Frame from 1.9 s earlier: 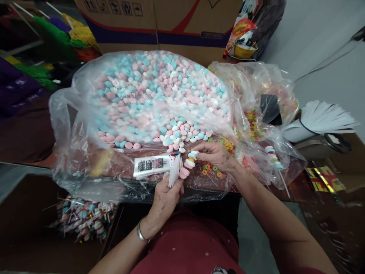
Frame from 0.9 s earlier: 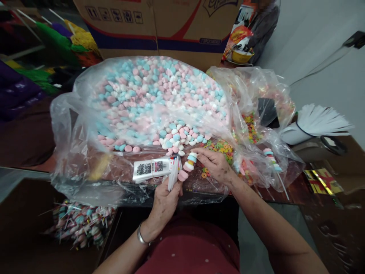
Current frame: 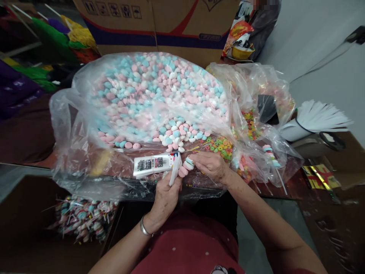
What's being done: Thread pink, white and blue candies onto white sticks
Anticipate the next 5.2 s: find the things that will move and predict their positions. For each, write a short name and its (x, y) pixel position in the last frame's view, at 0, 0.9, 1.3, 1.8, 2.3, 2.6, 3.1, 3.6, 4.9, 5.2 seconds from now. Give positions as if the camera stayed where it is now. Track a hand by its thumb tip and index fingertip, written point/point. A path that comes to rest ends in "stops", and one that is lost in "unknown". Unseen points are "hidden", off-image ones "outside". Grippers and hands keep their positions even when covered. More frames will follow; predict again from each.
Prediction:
bundle of white sticks: (175, 170) (178, 171) (176, 171) (177, 172) (178, 173) (180, 175) (185, 175) (188, 178) (179, 165) (175, 168)
candy skewer with yellow rings: (187, 166) (198, 158) (196, 157) (195, 162) (198, 161) (202, 166) (208, 163) (274, 160) (282, 152) (282, 152)
left hand: (182, 174)/(180, 186) (189, 177)/(187, 187) (189, 175)/(186, 189) (191, 179)/(188, 192) (193, 180)/(189, 195) (196, 183)/(188, 199) (204, 184)/(199, 195) (207, 184)/(200, 183) (192, 160)/(193, 164) (191, 169)/(191, 172)
right hand: (195, 162)/(187, 161) (192, 164)/(197, 149) (194, 164)/(195, 147) (193, 164)/(195, 150) (214, 151)/(205, 145) (214, 159)/(206, 155) (211, 172)/(218, 147) (284, 159)/(284, 152) (183, 212)/(189, 189) (191, 201)/(194, 174)

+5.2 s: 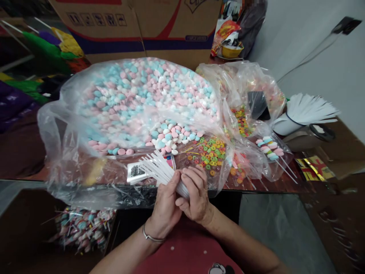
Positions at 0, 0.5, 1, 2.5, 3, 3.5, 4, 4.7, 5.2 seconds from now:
bundle of white sticks: (164, 171) (173, 174) (161, 173) (157, 172) (157, 173) (160, 172) (165, 169) (164, 169) (161, 171)
white skewer stick: hidden (187, 166) (181, 169) (176, 169) (176, 169) (179, 169) stops
blue candy: hidden hidden hidden (185, 146) (184, 149) (186, 149) (188, 148) (184, 153) (183, 157)
white candy: hidden hidden hidden hidden hidden hidden (186, 152) (182, 157) (181, 159)
left hand: (180, 171)/(182, 174) (186, 182)/(189, 194) (176, 179)/(176, 182) (172, 177)/(172, 182) (172, 178)/(172, 183) (173, 179)/(173, 182) (171, 178)/(172, 180) (173, 177)/(173, 182) (175, 177)/(175, 181)
right hand: (180, 204)/(182, 176) (185, 172)/(185, 179) (194, 140)/(191, 139) (187, 147)/(182, 147) (186, 148)/(183, 149) (184, 148)/(180, 151) (187, 150)/(189, 147) (184, 158)/(182, 151) (186, 162)/(179, 152)

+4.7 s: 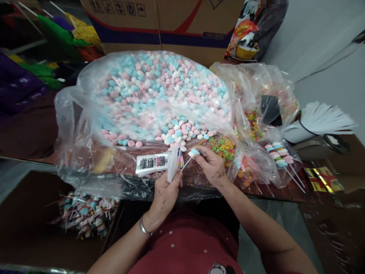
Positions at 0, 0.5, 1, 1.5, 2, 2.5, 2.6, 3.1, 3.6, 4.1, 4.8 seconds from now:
white skewer stick: (187, 163) (188, 165) (185, 170) (187, 164) (187, 165) (188, 166) (189, 165) (189, 165) (190, 165) (186, 167) (186, 166)
blue candy: (195, 151) (194, 155) (187, 163) (186, 166) (186, 166) (187, 166) (188, 166) (189, 165) (189, 165) (186, 167) (185, 166)
white candy: (192, 155) (192, 157) (185, 165) (183, 169) (184, 170) (185, 169) (185, 169) (187, 169) (187, 169) (184, 170) (183, 169)
green candy ring: hidden hidden hidden hidden hidden hidden hidden (198, 154) (197, 156) (188, 164) (187, 163)
left hand: (182, 173)/(181, 179) (184, 174)/(183, 178) (184, 176)/(182, 187) stops
right hand: (194, 156)/(192, 149) (196, 160)/(190, 150) (189, 169)/(182, 158) (213, 141)/(209, 142) (207, 141)/(206, 146) (204, 146)/(200, 146) (203, 146)/(199, 144) (198, 155)/(196, 151) (200, 156)/(195, 153) (193, 167)/(185, 164) (185, 150)/(181, 146)

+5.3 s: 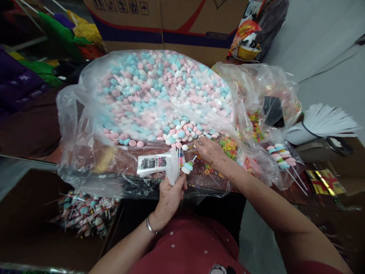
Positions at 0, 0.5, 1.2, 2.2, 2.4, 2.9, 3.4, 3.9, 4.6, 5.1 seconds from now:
bundle of white sticks: (173, 167) (173, 168) (176, 166) (176, 166) (176, 166) (176, 167) (176, 166) (176, 167) (180, 165) (180, 166)
white candy: (196, 145) (198, 144) (198, 149) (194, 156) (194, 158) (189, 165) (193, 162) (194, 161) stops
right hand: (199, 147)/(195, 148) (199, 145)/(197, 144) (199, 148)/(198, 145) (197, 158)/(191, 152) (197, 160)/(189, 155) (192, 169)/(184, 160) (217, 148)/(214, 149) (215, 146)/(212, 147) (202, 158)/(201, 150) (202, 156)/(201, 151)

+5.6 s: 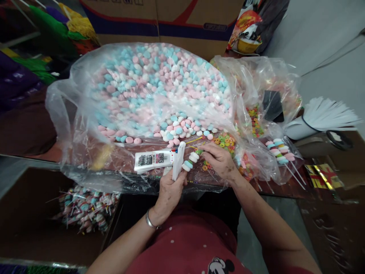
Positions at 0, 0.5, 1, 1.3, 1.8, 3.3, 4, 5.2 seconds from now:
white skewer stick: (190, 161) (191, 163) (190, 168) (191, 164) (191, 163) (193, 159) (192, 159) (198, 157)
white candy: (186, 167) (187, 169) (186, 172) (186, 170) (186, 169) (186, 168) (186, 169) (193, 169)
white candy: (193, 158) (195, 160) (193, 166) (193, 161) (194, 160) (194, 158) (192, 159) (199, 156)
green candy ring: (200, 152) (199, 154) (196, 163) (197, 156) (198, 156) (196, 153) (194, 154) (202, 152)
blue candy: hidden hidden hidden hidden (210, 137) (199, 150) (196, 152) (203, 149)
right hand: (203, 153)/(195, 150) (201, 155)/(197, 151) (196, 167)/(191, 165) (206, 141)/(202, 141) (212, 137)/(210, 138) (200, 146)/(201, 144) (199, 152)/(191, 145) (199, 161)/(202, 142)

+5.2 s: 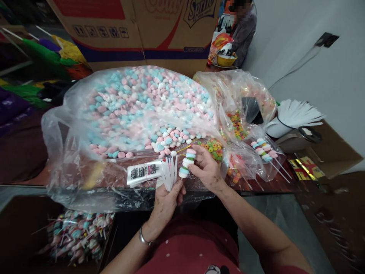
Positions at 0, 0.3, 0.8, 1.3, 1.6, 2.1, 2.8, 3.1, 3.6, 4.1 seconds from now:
bundle of white sticks: (169, 173) (169, 174) (176, 178) (174, 180) (170, 172) (162, 168) (162, 176) (155, 173) (161, 170) (160, 170)
white skewer stick: (188, 163) (185, 165) (197, 161) (263, 149) (257, 150) stops
white skewer stick: hidden hidden hidden hidden hidden hidden (182, 168) (172, 164) (177, 163) (176, 163)
blue candy: (184, 171) (183, 173) (196, 169) hidden hidden hidden hidden hidden hidden hidden
white candy: (183, 175) (182, 177) (195, 173) hidden hidden hidden hidden hidden hidden hidden
white candy: (188, 162) (186, 165) (200, 160) hidden hidden hidden hidden hidden hidden hidden
green candy ring: (190, 158) (188, 160) (203, 155) hidden hidden hidden hidden hidden hidden hidden
blue candy: (190, 155) (189, 157) (204, 152) hidden hidden hidden hidden hidden hidden hidden
pale pink candy: (191, 151) (189, 154) (205, 148) hidden hidden hidden hidden hidden hidden hidden
left hand: (182, 179)/(183, 191) (183, 182)/(179, 191) (195, 186)/(190, 188) (191, 182)/(188, 183) (188, 173)/(186, 174) (181, 169)/(181, 169) (178, 180)/(180, 187) (171, 176)/(173, 178) stops
right hand: (187, 166)/(189, 149) (186, 168)/(186, 151) (201, 164)/(204, 145) (266, 147)/(263, 139) (269, 149)/(266, 139) (174, 206)/(180, 175) (182, 170)/(181, 176) (176, 154)/(172, 155) (190, 138)/(184, 135) (194, 142)/(189, 138)

